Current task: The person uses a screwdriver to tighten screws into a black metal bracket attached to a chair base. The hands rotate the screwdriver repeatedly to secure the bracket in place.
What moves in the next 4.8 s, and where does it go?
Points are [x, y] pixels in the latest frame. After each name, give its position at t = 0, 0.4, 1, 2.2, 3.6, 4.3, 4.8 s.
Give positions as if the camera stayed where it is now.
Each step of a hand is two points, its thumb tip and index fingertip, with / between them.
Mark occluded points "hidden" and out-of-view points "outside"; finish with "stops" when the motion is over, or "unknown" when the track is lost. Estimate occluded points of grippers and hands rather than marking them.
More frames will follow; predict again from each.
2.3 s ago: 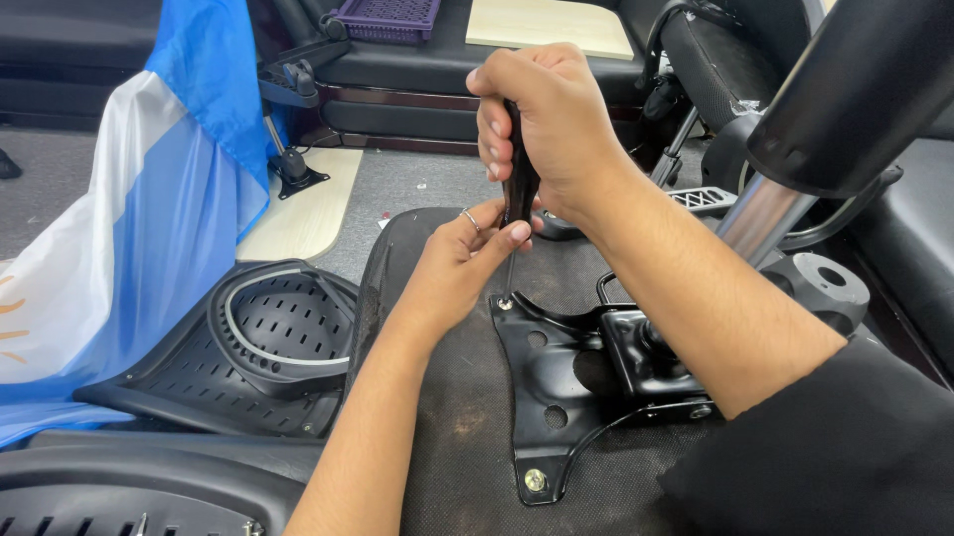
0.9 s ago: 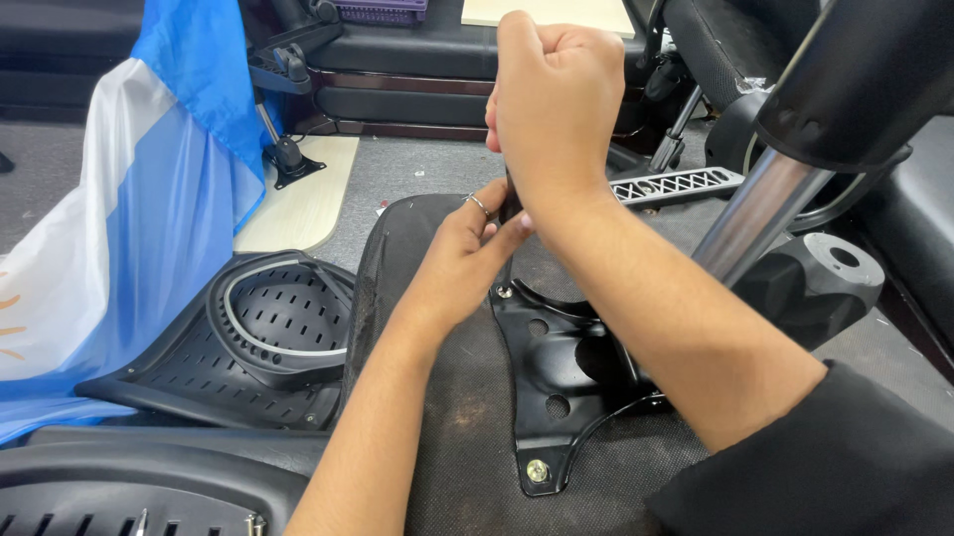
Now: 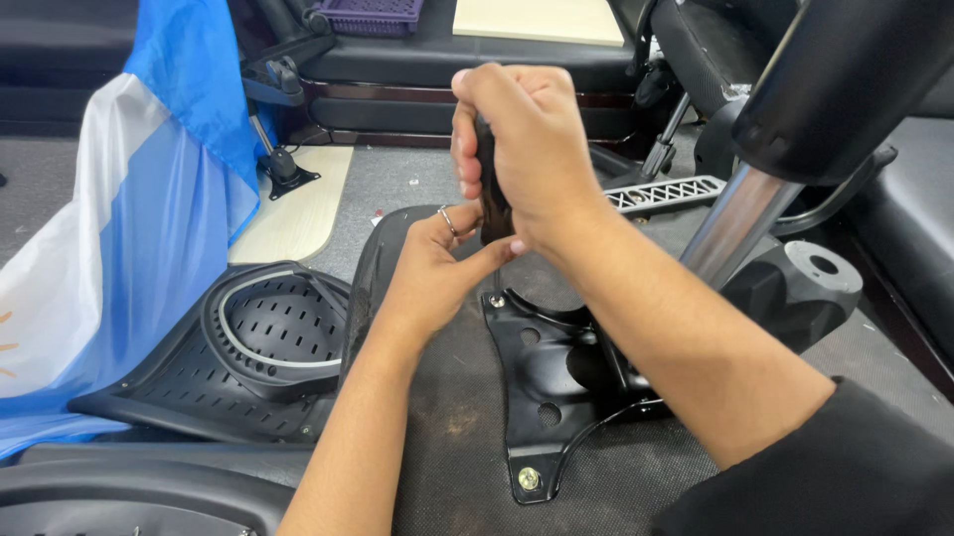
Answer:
black-handled screwdriver: [493, 197] [501, 192] [495, 177] [529, 182] [523, 180] [510, 170] [495, 176]
left hand: [519, 252]/[518, 227] [512, 232]/[513, 196] [499, 223]/[511, 196] [535, 234]/[527, 202] [526, 222]/[541, 208] [518, 210]/[528, 192] [517, 204]/[510, 191]
right hand: [466, 78]/[474, 149] [500, 52]/[488, 116] [462, 167]/[465, 104] [496, 140]/[544, 73] [490, 77]/[487, 86] [520, 144]/[502, 94] [466, 158]/[484, 75]

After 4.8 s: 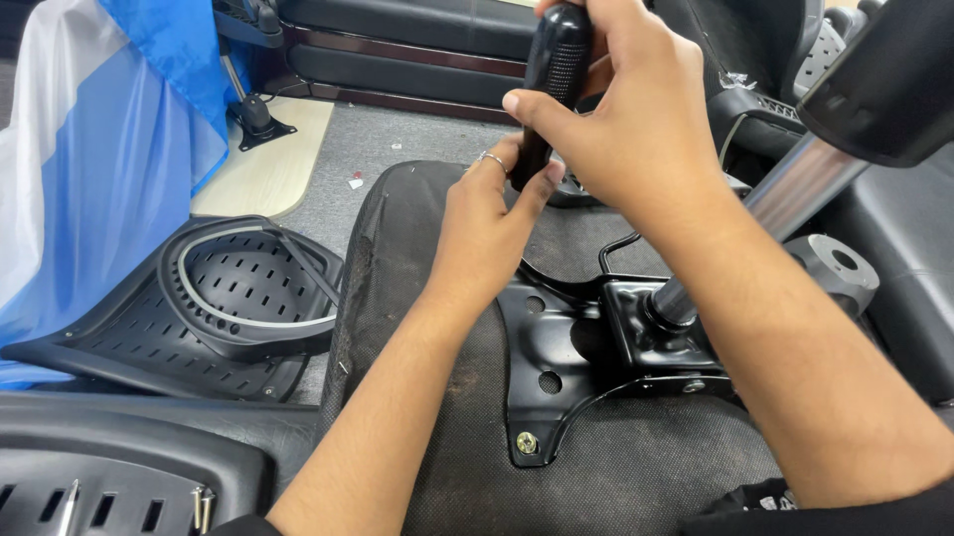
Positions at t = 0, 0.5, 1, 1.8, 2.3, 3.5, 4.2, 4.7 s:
black-handled screwdriver: [541, 131] [552, 123] [556, 130] [573, 136] [560, 137] [574, 142] [586, 141] [597, 151]
left hand: [557, 165]/[547, 152] [557, 168]/[550, 153] [557, 177]/[552, 143] [557, 171]/[579, 156] [543, 178]/[554, 153] [577, 183]/[582, 155] [559, 180]/[572, 147] [557, 175]/[569, 142]
right hand: [519, 105]/[556, 14] [551, 125]/outside [530, 99]/outside [564, 96]/[628, 23] [563, 118]/[567, 9] outside/[576, 48] [581, 94]/[618, 37] [590, 103]/[681, 23]

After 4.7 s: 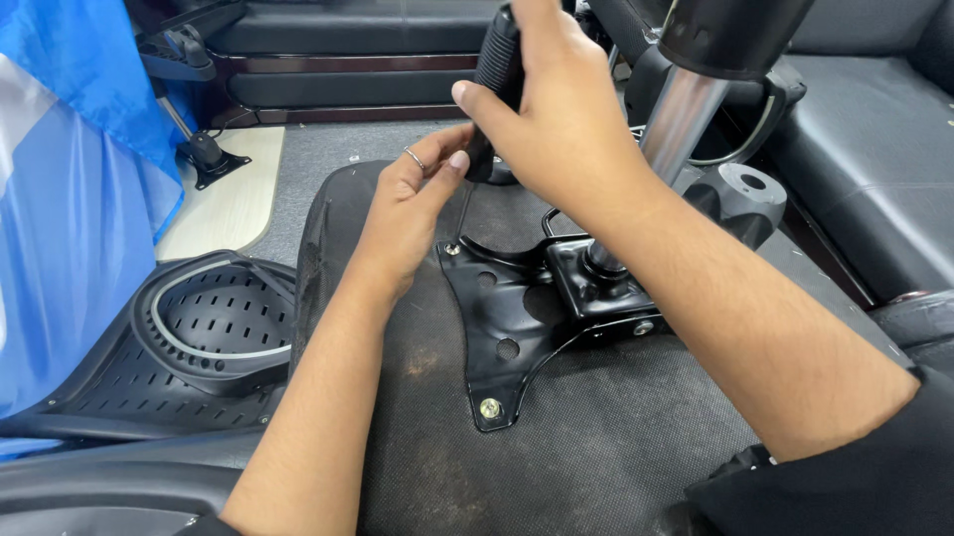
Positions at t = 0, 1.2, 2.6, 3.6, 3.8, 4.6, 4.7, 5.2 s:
black-handled screwdriver: [486, 127] [735, 339] [699, 349] [698, 352] [701, 351] [604, 296] [584, 295] [520, 308]
left hand: [462, 156]/[472, 125] [522, 293]/[524, 286] [505, 435]/[499, 385] [480, 435]/[491, 392] [482, 434]/[492, 393] [480, 438]/[493, 394] [484, 437]/[494, 393] [476, 403]/[492, 384]
right hand: [461, 83]/outside [817, 298]/[908, 269] [784, 304]/[846, 291] [787, 304]/[845, 288] [790, 297]/[850, 282] [605, 229]/[684, 145] [562, 237]/[630, 136] [514, 321]/[499, 161]

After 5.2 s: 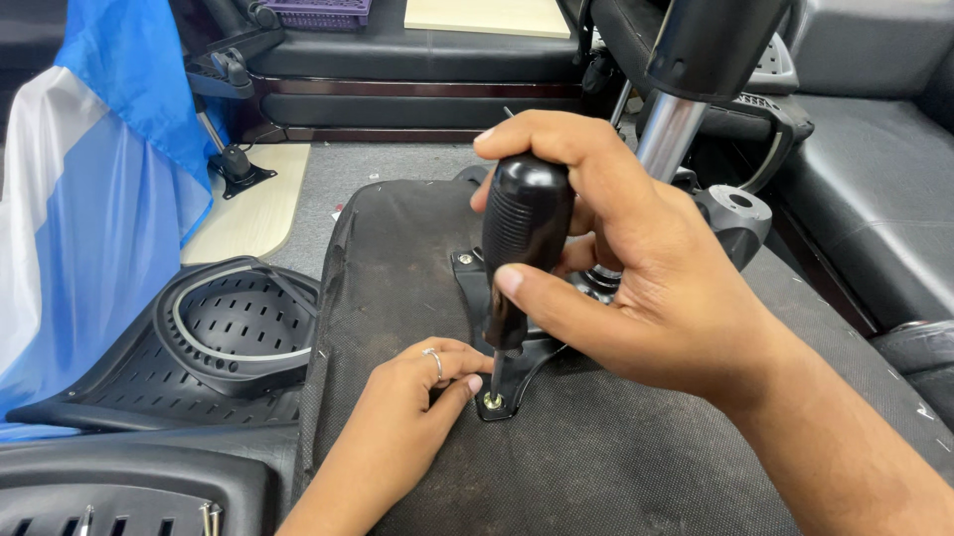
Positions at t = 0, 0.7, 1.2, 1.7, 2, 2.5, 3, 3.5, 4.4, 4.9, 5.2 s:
black-handled screwdriver: [514, 271] [495, 270] [526, 249] [527, 237] [511, 238] [535, 261] [513, 259] [524, 251] [501, 257] [512, 260] [498, 286]
left hand: [476, 383]/[491, 368] [507, 366]/[470, 279] [570, 269]/[561, 242] [561, 270]/[577, 233] [561, 282]/[561, 280] [564, 328]/[564, 322] [555, 296]/[568, 321] [540, 281]/[545, 321] [494, 284]/[542, 328] [483, 279]/[528, 316] [469, 313]/[518, 321]
right hand: [509, 284]/[500, 144] [443, 257]/[470, 143] [479, 217]/[525, 118] [487, 206]/[561, 116] [468, 199]/[533, 135] [492, 105]/[569, 200] [466, 82]/[497, 176] [506, 91]/[496, 154] [497, 101]/[483, 177] [444, 119]/[444, 189] [399, 190]/[472, 260]

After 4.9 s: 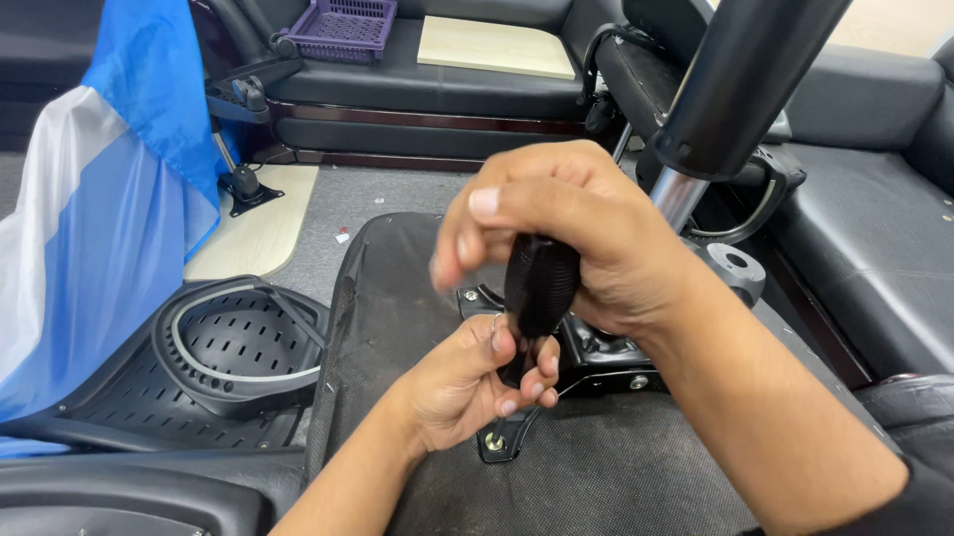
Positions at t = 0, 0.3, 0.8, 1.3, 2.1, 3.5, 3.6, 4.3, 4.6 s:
black-handled screwdriver: [534, 316] [519, 340] [515, 335] [574, 387] [499, 406] [528, 354] [527, 347] [621, 379] [642, 421]
left hand: [501, 326]/[541, 362] [487, 358]/[531, 366] [492, 334]/[535, 358] [539, 390]/[565, 418] [503, 376]/[549, 407] [505, 321]/[545, 384] [519, 319]/[558, 383] [574, 407]/[588, 403] [583, 432]/[612, 397]
right hand: [484, 193]/[480, 255] [439, 257]/[504, 326] [486, 205]/[479, 284] [508, 329]/[564, 412] [489, 285]/[471, 381] [503, 222]/[520, 313] [528, 209]/[522, 296] [577, 463]/[596, 497] [573, 475]/outside

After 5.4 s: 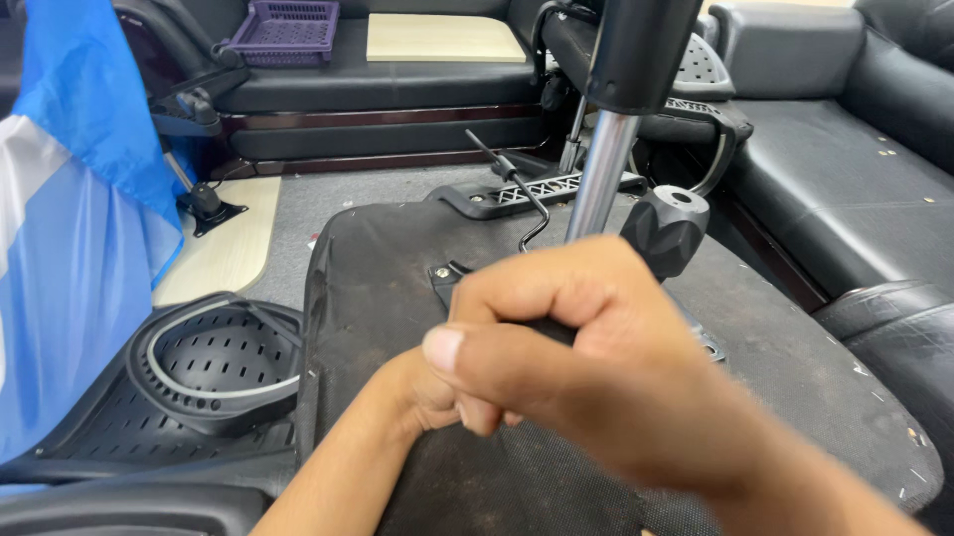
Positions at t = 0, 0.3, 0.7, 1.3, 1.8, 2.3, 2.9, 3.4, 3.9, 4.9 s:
black-handled screwdriver: [537, 333] [544, 396] [512, 353] [525, 374] [522, 326] [494, 335] [490, 287] [462, 301] [480, 290] [506, 329]
left hand: [533, 373]/[550, 366] [537, 384]/[544, 386] [532, 374]/[527, 380] [493, 347]/[512, 325] [496, 359]/[517, 333] [467, 356]/[491, 345] [484, 411]/[474, 380] [447, 418]/[461, 394] [450, 417]/[463, 399] [460, 418]/[469, 396]
right hand: [444, 343]/[489, 417] [449, 371]/[497, 446] [467, 287]/[444, 352] [610, 251]/[551, 285] [519, 234]/[489, 268] [431, 243]/[469, 308] [485, 226]/[502, 126] [441, 309]/[416, 208] [473, 293]/[444, 201] [488, 365]/[508, 260]

